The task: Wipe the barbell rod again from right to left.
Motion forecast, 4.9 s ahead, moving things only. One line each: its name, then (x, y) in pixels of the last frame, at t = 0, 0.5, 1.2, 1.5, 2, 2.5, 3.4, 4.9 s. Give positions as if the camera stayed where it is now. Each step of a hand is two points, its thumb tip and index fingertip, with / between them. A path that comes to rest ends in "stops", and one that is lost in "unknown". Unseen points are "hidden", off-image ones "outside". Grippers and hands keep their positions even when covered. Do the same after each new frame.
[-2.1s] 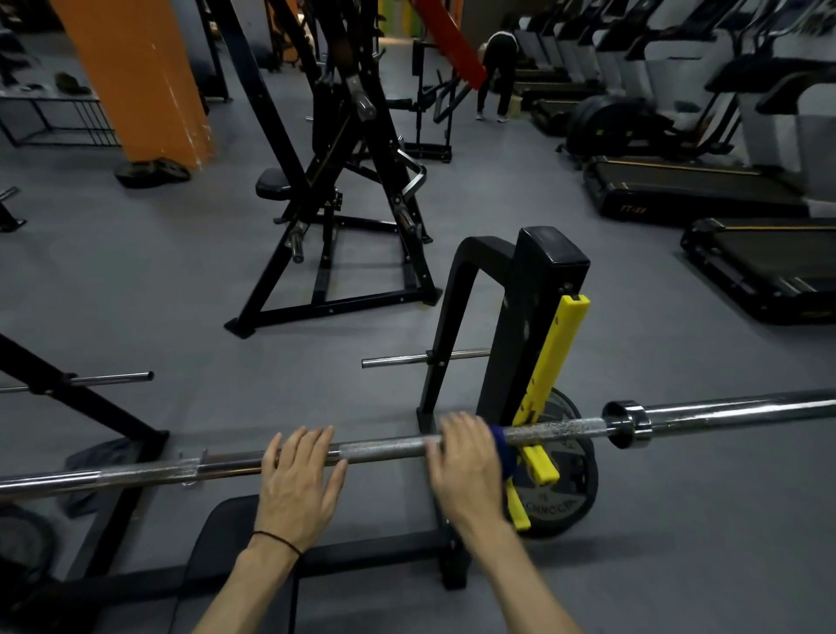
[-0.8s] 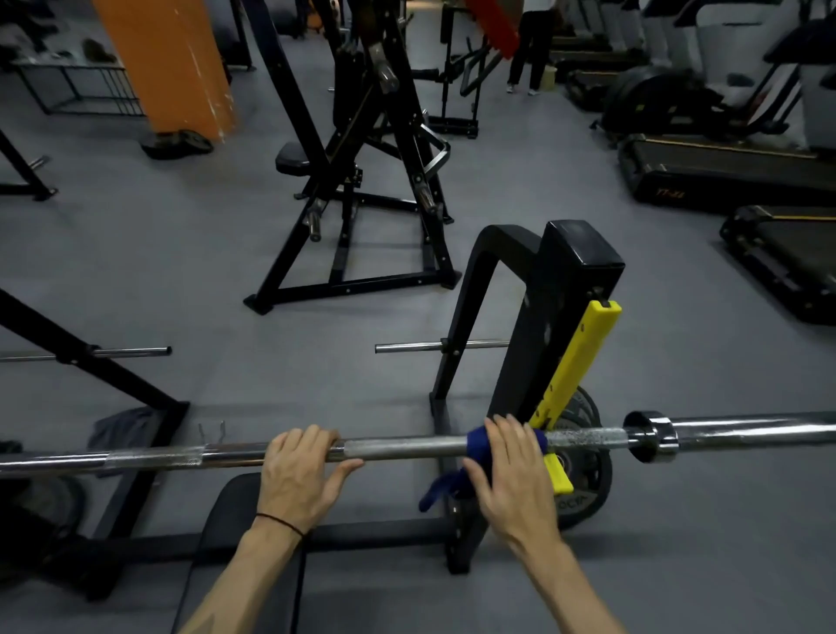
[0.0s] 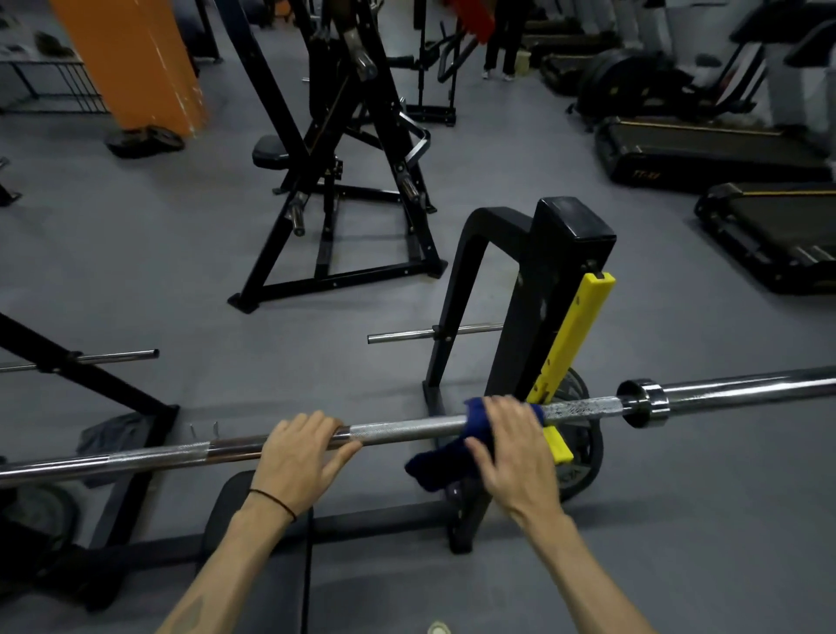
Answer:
blue cleaning cloth: (473, 437) (484, 435) (466, 436) (492, 435) (496, 431) (494, 428) (480, 434) (496, 438)
left hand: (359, 440)/(336, 437) (359, 440)/(337, 432) (374, 443)/(334, 445) (376, 437)/(331, 437) (370, 437)/(335, 438) (361, 445)/(335, 436) (366, 442)/(331, 443) (367, 443)/(329, 445)
right hand: (464, 434)/(485, 401) (472, 418)/(495, 400) (447, 440)/(462, 403) (395, 438)/(429, 404) (404, 448)/(429, 408) (434, 442)/(443, 401) (442, 450)/(454, 403) (417, 441)/(451, 405)

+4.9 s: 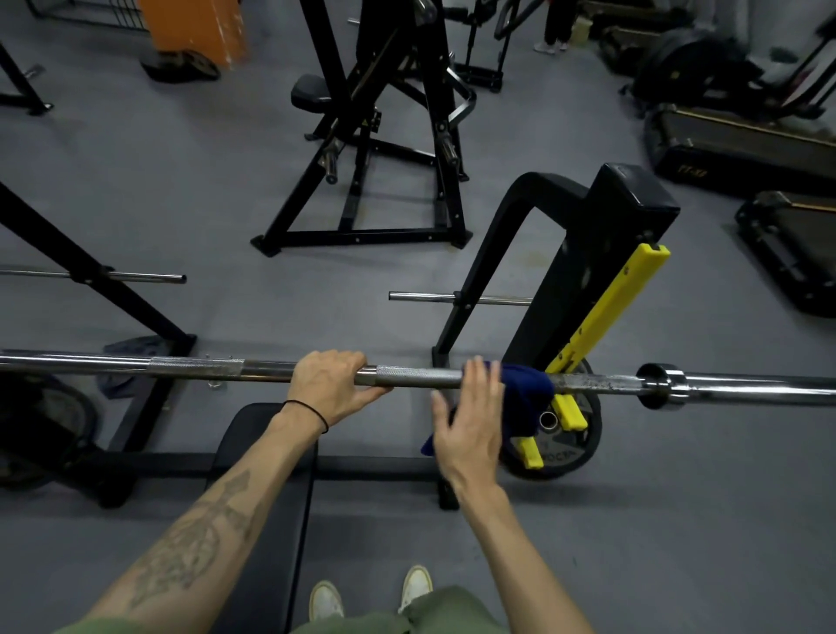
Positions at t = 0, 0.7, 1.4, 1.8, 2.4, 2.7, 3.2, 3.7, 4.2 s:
blue cleaning cloth: (517, 396) (491, 395) (457, 403) (458, 395) (512, 390) (478, 400) (481, 397) (508, 390) (483, 397)
left hand: (392, 384)/(354, 380) (394, 388)/(356, 376) (384, 386)/(354, 377) (361, 385)/(358, 364) (383, 386)/(359, 370) (384, 385)/(364, 368) (381, 385)/(365, 369) (384, 373)/(363, 369) (377, 377)/(363, 368)
right hand: (442, 387)/(476, 360) (480, 384)/(513, 361) (465, 400)/(485, 361) (450, 399)/(472, 360) (436, 381)/(475, 359) (479, 396)/(503, 363) (469, 389)/(502, 363) (435, 383)/(479, 357) (392, 405)/(426, 360)

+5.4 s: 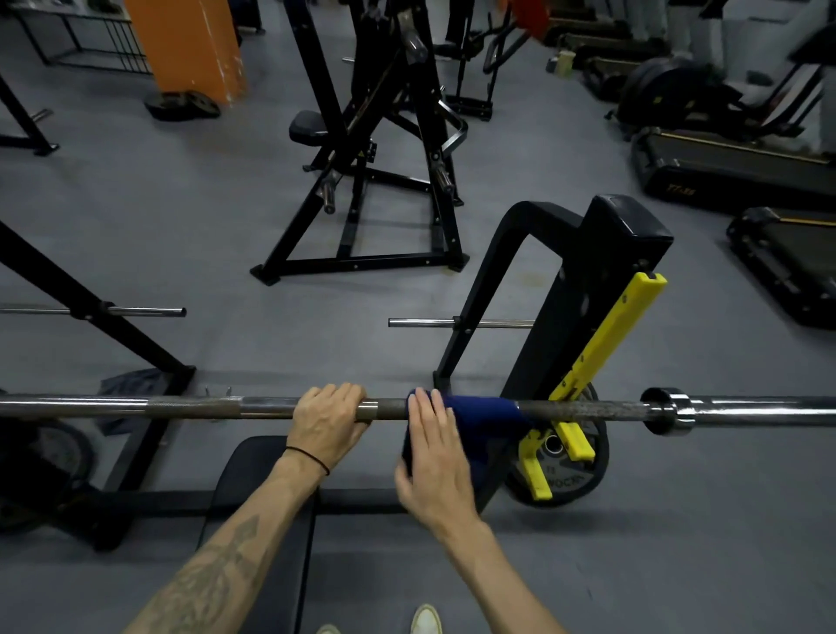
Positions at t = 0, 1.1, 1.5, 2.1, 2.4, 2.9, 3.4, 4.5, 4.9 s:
blue cleaning cloth: (475, 424) (471, 423) (467, 428) (465, 418) (499, 416) (471, 419) (458, 428) (456, 420) (433, 427)
steel barbell: (395, 409) (407, 408) (410, 407) (394, 408) (407, 406) (393, 407) (373, 408) (400, 408) (395, 408)
left hand: (368, 414)/(354, 408) (374, 416)/(364, 386) (380, 412)/(364, 397) (383, 413)/(363, 400) (383, 409)/(358, 405) (368, 399)/(360, 394) (365, 407)/(355, 400) (351, 408)/(325, 401) (358, 414)/(318, 409)
right hand: (406, 455)/(419, 392) (463, 447)/(494, 390) (477, 452)/(495, 391) (409, 460)/(421, 392) (437, 444)/(471, 389) (400, 454)/(421, 391) (398, 466)/(396, 397) (453, 449)/(478, 391) (445, 450)/(462, 391)

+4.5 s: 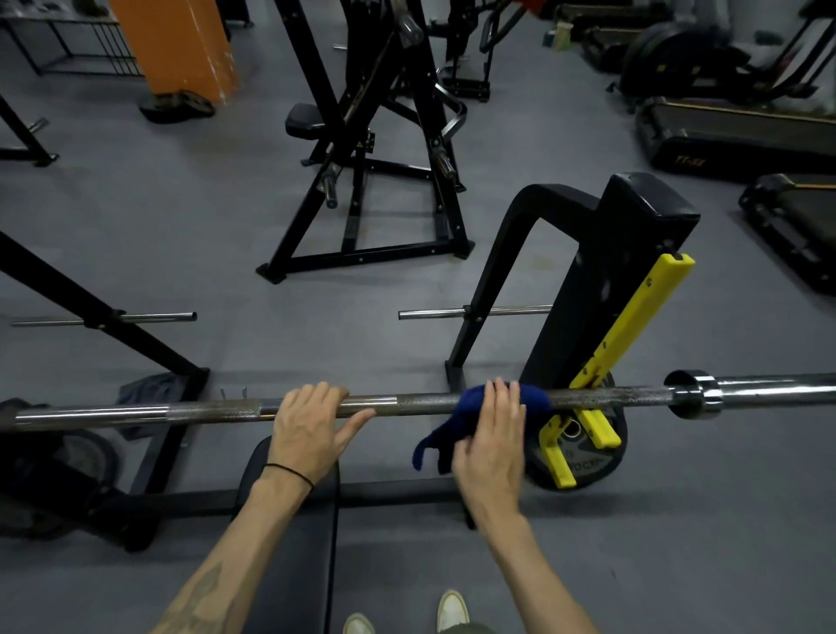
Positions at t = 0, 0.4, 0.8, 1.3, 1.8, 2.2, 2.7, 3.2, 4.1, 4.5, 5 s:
blue cleaning cloth: (475, 413) (453, 421) (461, 416) (476, 412) (464, 415) (468, 427) (451, 419) (438, 419) (439, 417) (465, 414) (433, 413)
steel barbell: (418, 404) (413, 404) (415, 404) (405, 405) (380, 405) (387, 406) (364, 407) (352, 407) (358, 405) (369, 406) (361, 407)
left hand: (369, 407)/(343, 401) (376, 413)/(336, 410) (377, 405)/(331, 407) (358, 414)/(336, 397) (361, 413)/(332, 401) (362, 415)/(332, 403) (363, 416)/(335, 404) (359, 414)/(333, 402) (357, 413)/(335, 402) (339, 417)/(311, 406) (340, 403)/(301, 412)
right hand: (474, 442)/(497, 383) (466, 444)/(481, 384) (475, 438)/(488, 379) (424, 446)/(444, 383) (389, 447)/(408, 382) (401, 450)/(420, 386) (385, 450)/(392, 384) (377, 449)/(373, 387) (375, 452)/(387, 386) (409, 451)/(428, 386) (396, 449)/(404, 387)

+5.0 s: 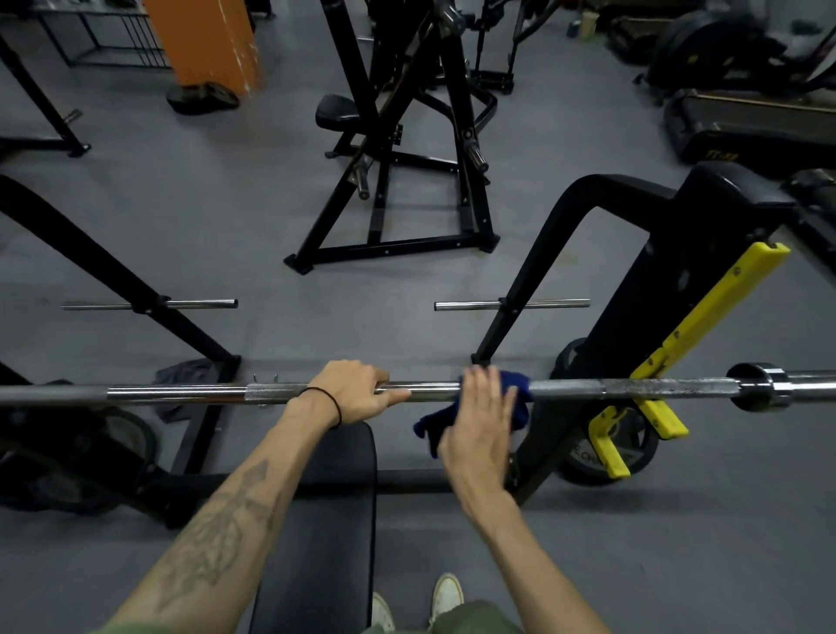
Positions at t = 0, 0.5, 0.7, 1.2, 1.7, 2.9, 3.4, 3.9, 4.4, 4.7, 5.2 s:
blue cleaning cloth: (499, 399) (505, 403) (481, 412) (475, 414) (515, 402) (467, 416) (462, 409) (483, 401) (473, 406) (452, 410) (456, 405)
steel barbell: (428, 391) (420, 392) (425, 391) (426, 391) (424, 392) (416, 392) (413, 391) (403, 392) (385, 392) (397, 391) (397, 393)
left hand: (408, 387)/(370, 394) (393, 394)/(381, 382) (398, 392)/(384, 378) (403, 398)/(383, 386) (383, 407)/(383, 390) (384, 401)/(360, 389) (389, 397)/(362, 388) (387, 396)/(361, 390) (387, 397)/(360, 390) (359, 400)/(329, 390) (360, 389)/(322, 395)
right hand: (461, 433)/(469, 373) (457, 439)/(458, 374) (516, 429)/(507, 366) (493, 436)/(507, 370) (453, 438)/(476, 371) (503, 437)/(499, 371) (472, 434)/(486, 372) (422, 436)/(434, 370) (414, 442)/(412, 377) (469, 429)/(484, 371) (452, 430)/(472, 370)

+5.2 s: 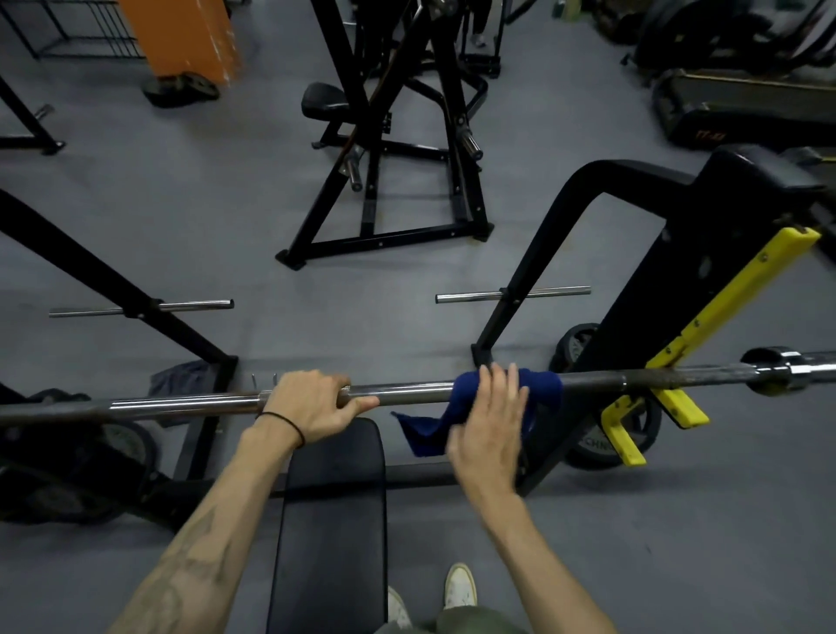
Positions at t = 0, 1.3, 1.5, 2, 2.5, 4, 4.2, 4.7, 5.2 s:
blue cleaning cloth: (473, 403) (470, 404) (482, 407) (481, 402) (482, 402) (444, 408) (445, 401) (433, 409) (472, 405)
steel barbell: (413, 393) (402, 392) (382, 394) (383, 395) (381, 396) (376, 395) (360, 395) (373, 394) (375, 393)
right hand: (469, 427)/(489, 367) (479, 430)/(501, 368) (420, 450)/(412, 378) (434, 451)/(420, 381) (447, 439)/(426, 377) (447, 436)/(468, 372) (425, 443)/(403, 379) (463, 429)/(459, 365) (433, 433)/(447, 369)

